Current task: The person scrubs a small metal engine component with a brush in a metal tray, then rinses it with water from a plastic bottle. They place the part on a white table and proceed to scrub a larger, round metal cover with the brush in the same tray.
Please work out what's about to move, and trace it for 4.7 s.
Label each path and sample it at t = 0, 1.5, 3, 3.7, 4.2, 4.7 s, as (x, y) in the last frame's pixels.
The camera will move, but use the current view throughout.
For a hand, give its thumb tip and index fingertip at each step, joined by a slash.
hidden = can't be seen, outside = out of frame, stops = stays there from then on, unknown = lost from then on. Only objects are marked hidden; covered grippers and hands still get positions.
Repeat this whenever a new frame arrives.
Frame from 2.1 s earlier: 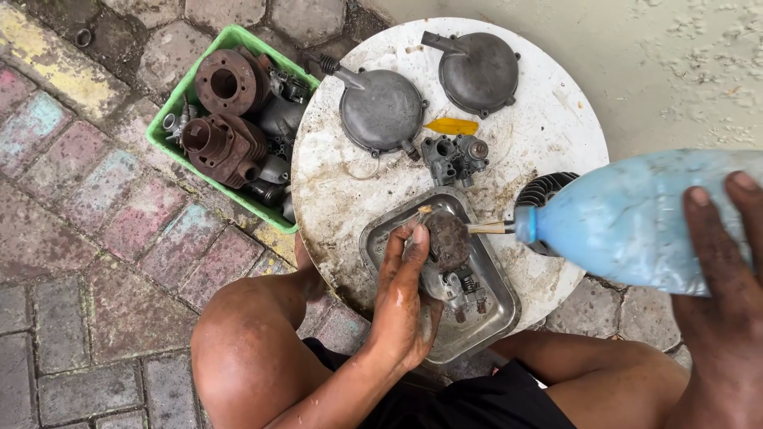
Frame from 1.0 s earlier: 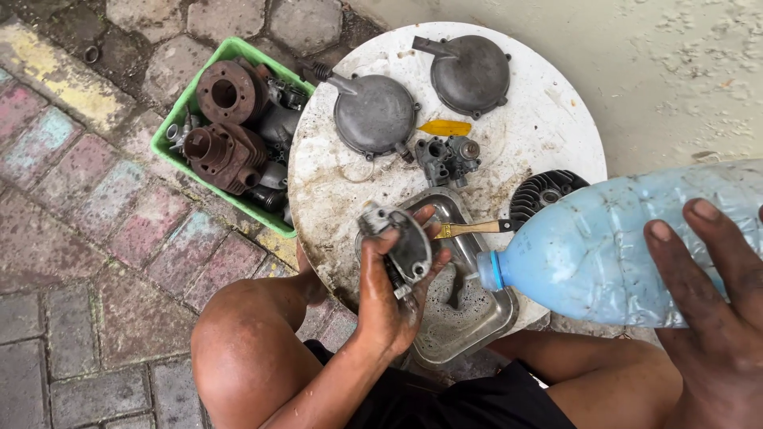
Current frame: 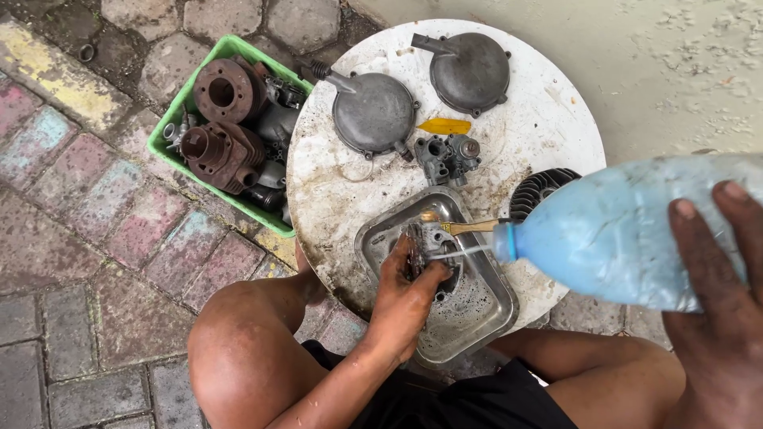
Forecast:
small metal carburetor part: (432, 253) (420, 252) (469, 321) (410, 236) (446, 263) (430, 154)
plastic water bottle: (650, 232) (642, 237) (673, 279) (731, 192) (726, 127) (667, 101)
left hand: (446, 264)/(405, 236) (437, 250)/(441, 248) (468, 283)/(505, 253) (422, 247)/(407, 208) (459, 298)/(478, 254) (431, 177)/(463, 137)
right hand: (683, 237)/(685, 210) (665, 247)/(658, 214) (682, 310)/(708, 286) (731, 210)/outside (682, 147)/outside (629, 135)/(692, 107)

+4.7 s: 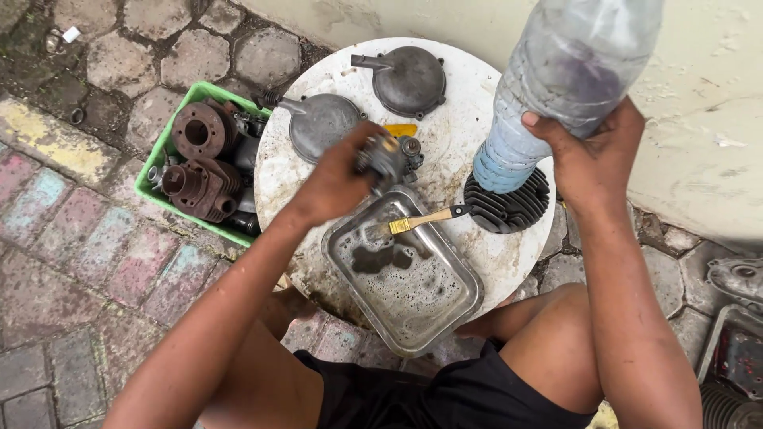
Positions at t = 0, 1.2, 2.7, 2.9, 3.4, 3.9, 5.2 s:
small metal carburetor part: (381, 162) (346, 91) (363, 91) stops
plastic water bottle: (560, 83) (515, 67) (515, 65) (527, 69) stops
wooden-handled paintbrush: (420, 220) (420, 220) (420, 220) (420, 220) (420, 220) (415, 206) (433, 217)
round dark metal cover with spout: (409, 81) (409, 81) (409, 81) (409, 81) (409, 81) (406, 67) (366, 233)
left hand: (369, 180)/(390, 141) (349, 90)/(343, 99) (393, 140)/(387, 147) (393, 139)/(385, 147) (395, 95)/(396, 92) (381, 60)/(373, 38) (321, 150)/(303, 159)
right hand: (525, 117)/(572, 85) (490, 121)/(526, 74) (488, 100)/(529, 68) (506, 117)/(535, 96) (469, 197)/(477, 191) (436, 222)/(438, 192) (445, 241)/(440, 214)

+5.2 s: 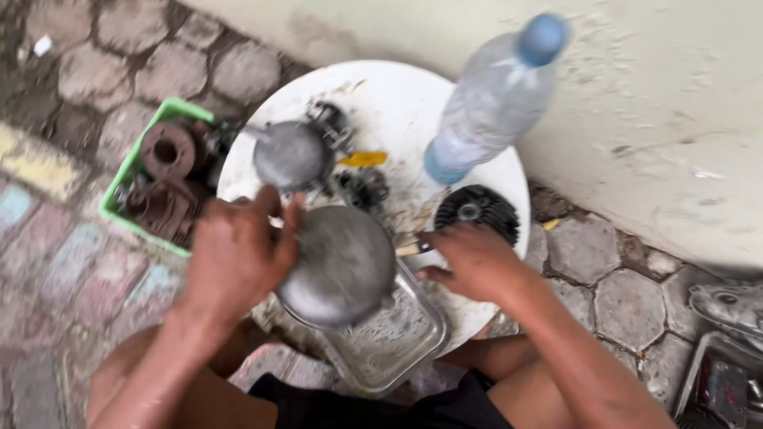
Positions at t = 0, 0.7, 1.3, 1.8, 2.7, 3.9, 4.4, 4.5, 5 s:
wooden-handled paintbrush: (411, 248) (410, 237) (419, 280) (409, 308) (401, 287) (367, 272) (351, 306) (361, 297) (368, 275)
round dark metal cover with spout: (337, 266) (337, 256) (345, 275) (352, 278) (367, 275) stops
left hand: (292, 183)/(276, 191) (325, 235)/(315, 233) (294, 267)/(319, 247) (328, 274)/(319, 259) (352, 258)/(360, 244) (356, 241)/(363, 244) (353, 241)/(359, 243) (354, 241)/(360, 244) (356, 242)/(363, 238)
right hand: (423, 273)/(421, 244) (435, 242)/(434, 223) (434, 290)/(435, 265) (412, 327)/(402, 302) (409, 300)/(407, 300) (375, 297)/(382, 292) (361, 331)/(362, 322) (372, 323)/(369, 314) (373, 296)/(370, 285)

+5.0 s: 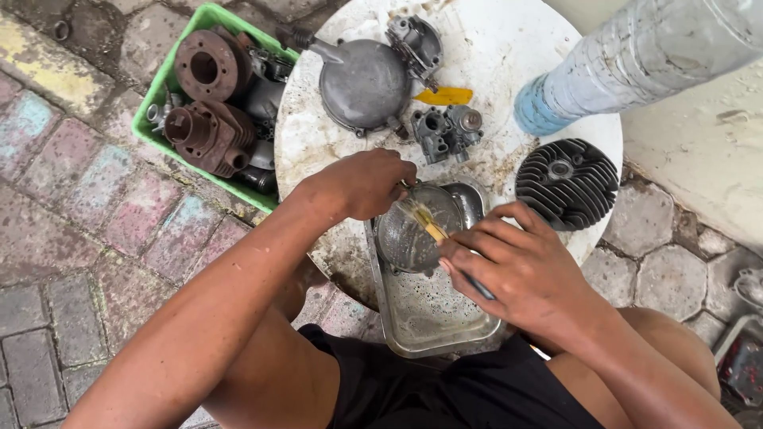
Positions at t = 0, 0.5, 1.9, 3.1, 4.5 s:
wooden-handled paintbrush: (439, 236) (431, 267) (434, 240) (447, 251) (421, 266)
right hand: (444, 260)/(441, 248) (441, 310)/(437, 299) (445, 273)/(435, 256) (475, 309)/(449, 265) (430, 306)/(423, 290)

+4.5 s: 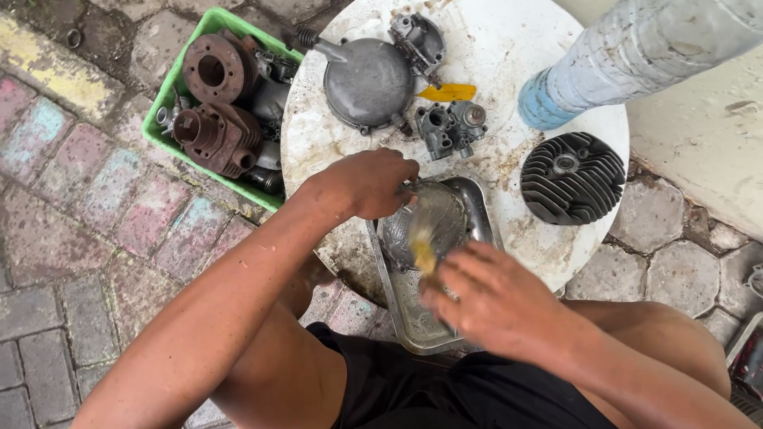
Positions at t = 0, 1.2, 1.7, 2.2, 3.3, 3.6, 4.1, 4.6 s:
wooden-handled paintbrush: (427, 262) (486, 225) (449, 290) (467, 247) (462, 269) (444, 296) (466, 271) (457, 277)
right hand: (436, 302)/(429, 286) (486, 242)/(480, 228) (441, 309)/(444, 296) (463, 260)/(473, 254) (465, 275)/(466, 263) (443, 301)/(444, 295) (460, 279)/(464, 269) (453, 286)/(461, 276)

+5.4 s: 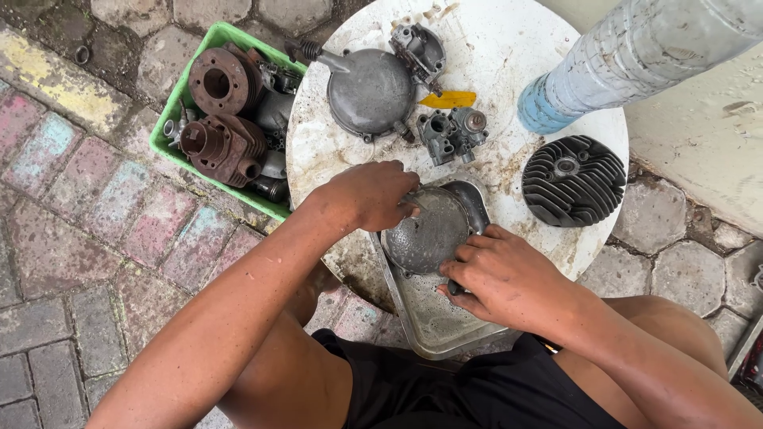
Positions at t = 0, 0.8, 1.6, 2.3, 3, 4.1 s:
wooden-handled paintbrush: (453, 285) (463, 284) (439, 278) (434, 271) (430, 268) (464, 286)
right hand: (455, 296)/(454, 278) (446, 288)/(453, 282) (439, 300)/(432, 289) (433, 295)/(429, 284) (439, 295)/(435, 284) (454, 300)/(458, 294)

